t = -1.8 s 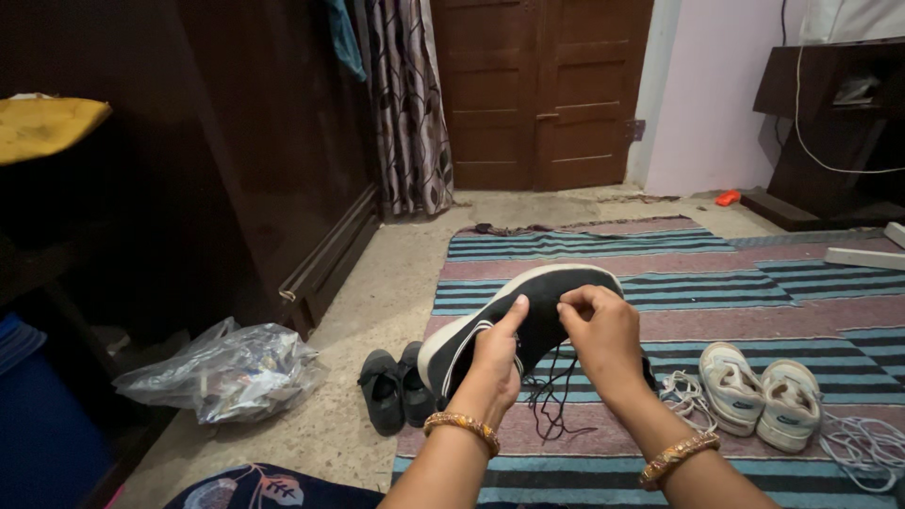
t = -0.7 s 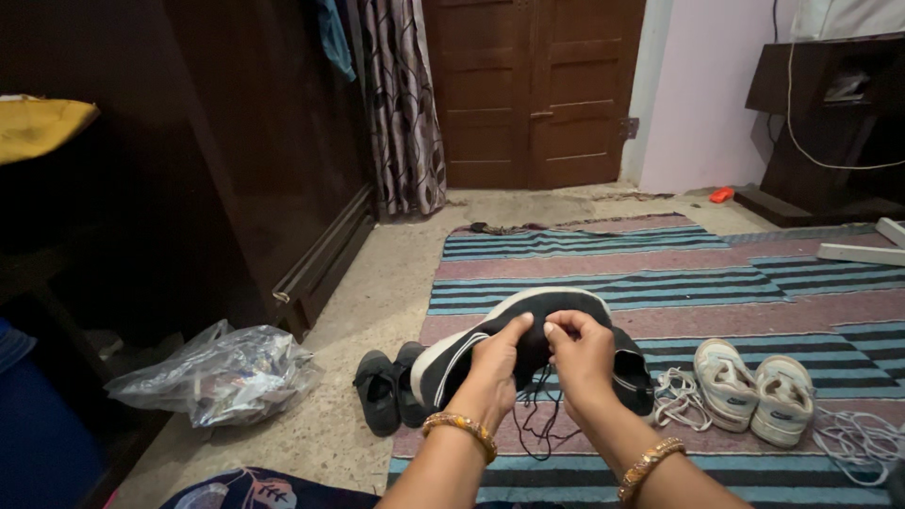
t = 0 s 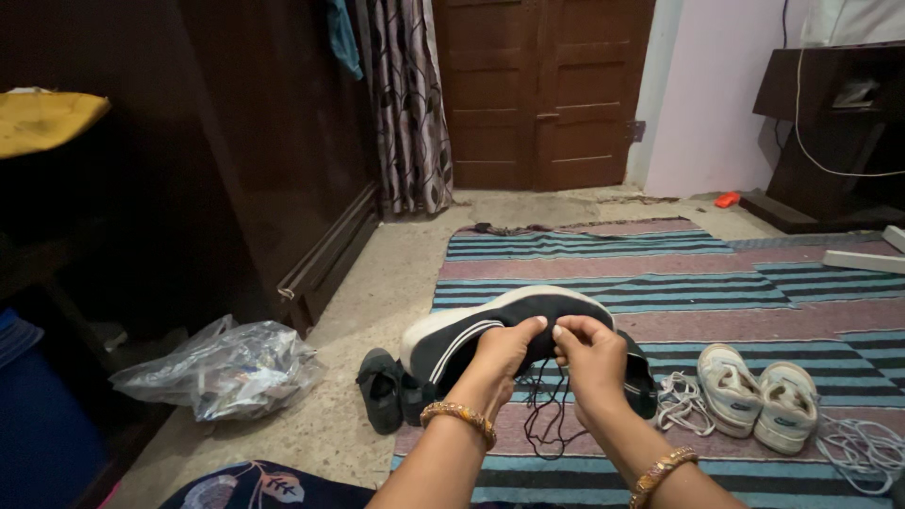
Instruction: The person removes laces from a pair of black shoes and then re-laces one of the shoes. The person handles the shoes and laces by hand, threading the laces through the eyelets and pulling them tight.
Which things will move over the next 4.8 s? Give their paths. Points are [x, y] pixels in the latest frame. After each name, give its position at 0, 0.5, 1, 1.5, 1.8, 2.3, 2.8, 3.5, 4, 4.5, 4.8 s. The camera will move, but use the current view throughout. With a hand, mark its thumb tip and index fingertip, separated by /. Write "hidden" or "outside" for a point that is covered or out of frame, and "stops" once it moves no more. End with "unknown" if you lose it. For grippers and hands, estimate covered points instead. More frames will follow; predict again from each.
right hand: [554, 329]/[554, 325] [557, 323]/[557, 320] [561, 315]/[565, 306] [559, 319]/[565, 311] [555, 325]/[557, 324] [556, 326]/[559, 326] [556, 323]/[558, 326] [556, 319]/[556, 322] [556, 313]/[556, 318] [551, 312]/[552, 305] [568, 303]/[570, 302]

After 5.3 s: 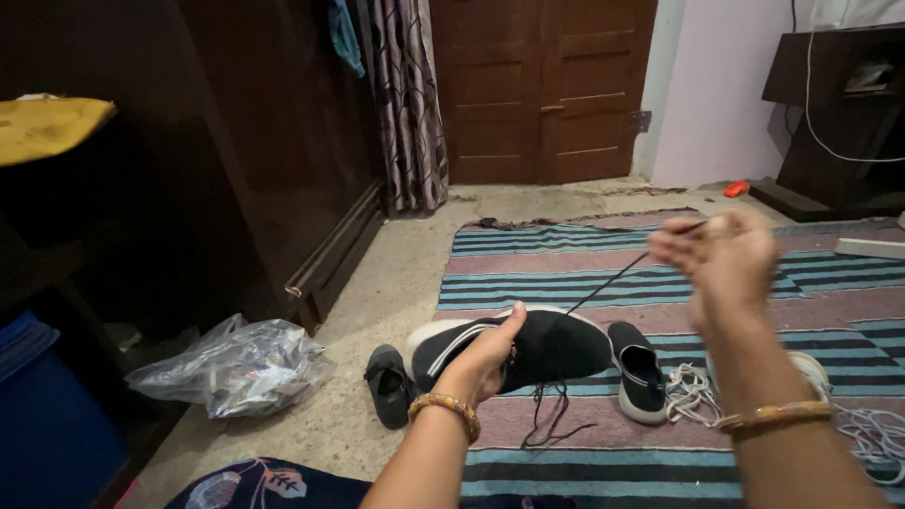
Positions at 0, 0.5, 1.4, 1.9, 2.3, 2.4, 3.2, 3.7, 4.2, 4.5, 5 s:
black sneaker with white sole: [515, 349] [469, 375] [442, 325] [501, 306] [499, 302] [486, 305] [427, 288] [482, 284] [396, 294] [338, 299] [319, 302]
black shoelace: [601, 287] [580, 311] [551, 343] [560, 355] [544, 354] [543, 348] [507, 309] [523, 351] [565, 282] [528, 271] [543, 277]
left hand: [523, 303]/[537, 334] [509, 336]/[498, 360] [423, 284]/[465, 289] [449, 257]/[523, 264] [444, 257]/[518, 263] [440, 256]/[514, 261] [375, 240]/[454, 231] [496, 266]/[523, 288] [432, 265]/[452, 305] [358, 262]/[389, 314] [317, 259]/[346, 284]

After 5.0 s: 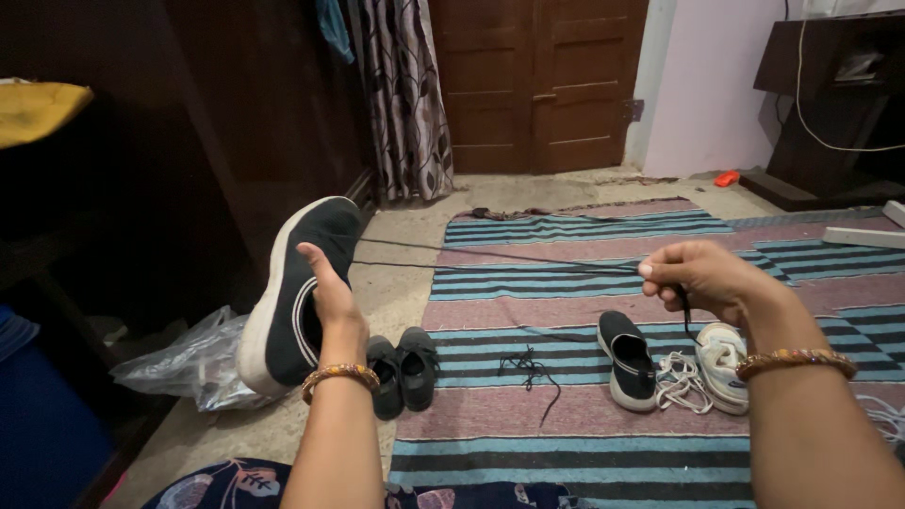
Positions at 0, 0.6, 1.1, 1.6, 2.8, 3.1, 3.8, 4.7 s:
black sneaker with white sole: [304, 290] [295, 294] [296, 308] [298, 309] [317, 309] [324, 289] [411, 244] [336, 257]
black shoelace: [530, 263] [540, 259] [539, 251] [539, 250] [534, 232] [513, 237] [461, 322] [501, 247]
left hand: [301, 245]/[332, 272] [293, 248]/[344, 281] [302, 249]/[344, 294] [302, 251]/[334, 295] [333, 257]/[376, 300] [328, 244]/[371, 282] [383, 216]/[432, 208] [361, 225]/[388, 285]
right hand: [643, 269]/[644, 278] [667, 266]/[672, 278] [691, 249]/[692, 257] [692, 242]/[692, 249] [740, 207]/[736, 218] [725, 242]/[724, 253] [541, 343]/[547, 330] [571, 259]/[568, 277]

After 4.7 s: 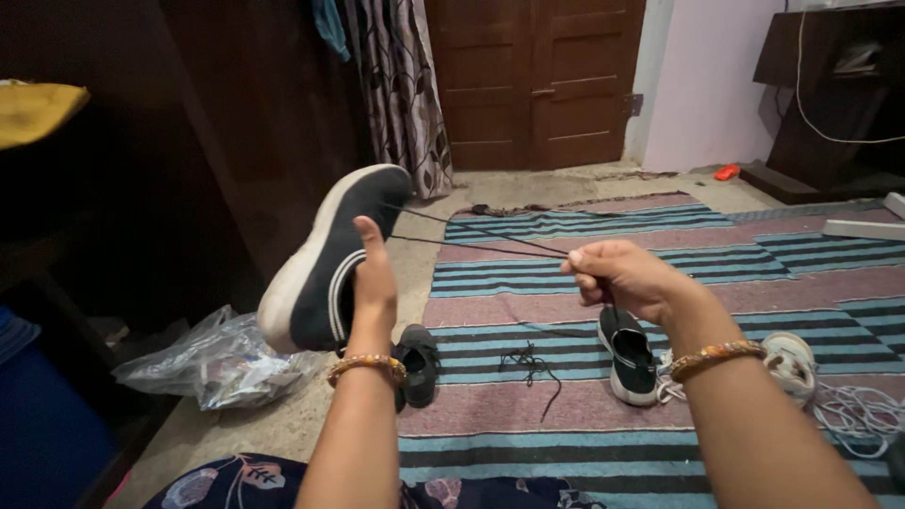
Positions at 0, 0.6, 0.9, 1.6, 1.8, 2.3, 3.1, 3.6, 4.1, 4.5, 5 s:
black sneaker with white sole: [337, 254] [320, 257] [311, 257] [310, 260] [309, 262] [309, 261] [313, 260] [301, 253] stops
black shoelace: [502, 243] [514, 241] [514, 251] [522, 247] [523, 248] [531, 249] [533, 255] [531, 257] [530, 263] [534, 257] [549, 231]
left hand: [360, 222]/[388, 282] [335, 219]/[367, 279] [323, 220]/[351, 278] [319, 220]/[351, 277] [317, 220]/[354, 275] [316, 220]/[364, 271] [319, 218]/[349, 274] [302, 211]/[348, 264] [299, 212]/[362, 250] [303, 213]/[358, 260] [325, 224]/[367, 270]
right hand: [572, 255]/[569, 272] [599, 255]/[592, 268] [602, 272]/[597, 270] [630, 270]/[629, 267] [642, 272]/[641, 271] [657, 271]/[657, 274] [665, 289]/[659, 288] [662, 302]/[657, 297] [661, 309]/[655, 304] [674, 301]/[668, 292] [719, 249]/[709, 241]

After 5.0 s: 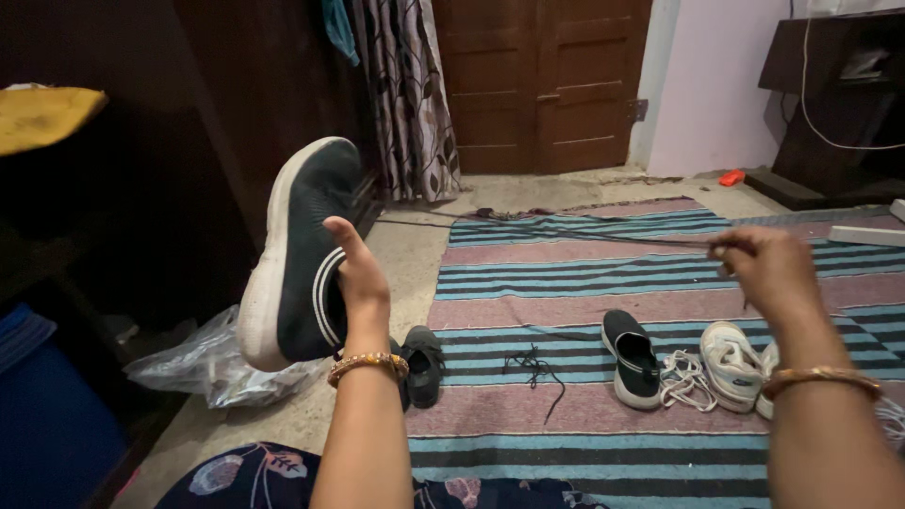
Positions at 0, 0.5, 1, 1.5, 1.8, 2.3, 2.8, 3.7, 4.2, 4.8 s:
black sneaker with white sole: [304, 252] [310, 259] [309, 260] [311, 256] [365, 239] [505, 265] [492, 271] [484, 272] [495, 288] [471, 280]
black shoelace: [552, 236] [571, 243] [573, 245] [567, 245] [517, 309] [563, 308] [537, 328] [529, 324] [536, 347] [559, 270]
left hand: [332, 227]/[372, 273] [363, 228]/[379, 267] [355, 228]/[374, 283] [349, 226]/[387, 275] [313, 229]/[359, 212] [447, 240]/[517, 223] [442, 243]/[507, 226] [434, 241]/[505, 225] [458, 255]/[524, 249] [417, 242]/[494, 227]
right hand: [720, 255]/[710, 248] [781, 248]/[774, 234] [773, 255]/[769, 242] [779, 253]/[765, 248] [699, 266]/[715, 278] [540, 273]/[563, 277] [542, 277]/[550, 280] [559, 273]/[555, 281] [526, 302]/[530, 303] [620, 295]/[623, 293]

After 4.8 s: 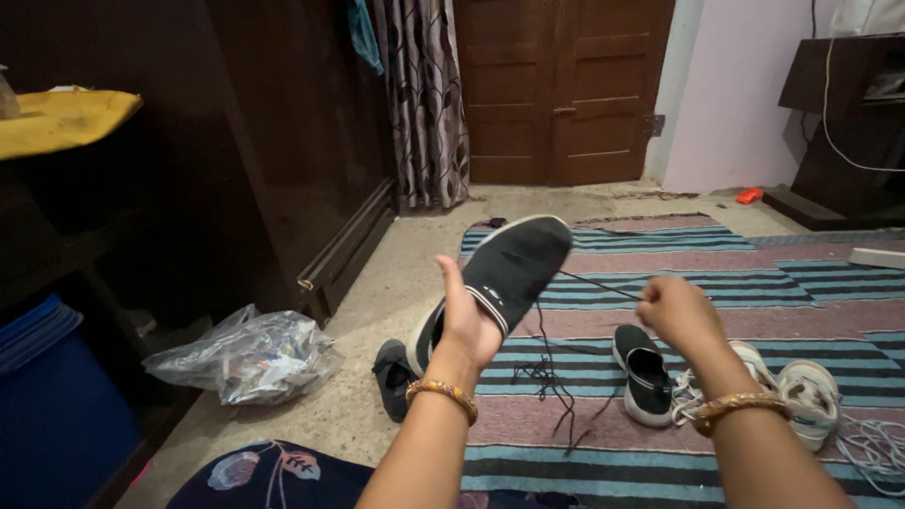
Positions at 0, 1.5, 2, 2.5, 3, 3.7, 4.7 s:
black sneaker with white sole: [492, 290] [525, 311] [540, 309] [514, 313] [469, 318] [537, 349] [531, 342]
black shoelace: [580, 283] [557, 383] [578, 371] [552, 354] [544, 342] [575, 405] [566, 402]
left hand: [439, 250]/[517, 238] [499, 260]/[567, 275] [503, 254]/[562, 272] [481, 253]/[542, 272] [457, 262]/[509, 272] [548, 310]/[561, 317] [528, 309]/[542, 315]
right hand: [642, 310]/[646, 308] [556, 314]/[567, 302] [665, 264]/[667, 273] [888, 279]/[880, 264] [898, 290]/[899, 274] [576, 303]/[576, 295] [566, 317]/[578, 314]

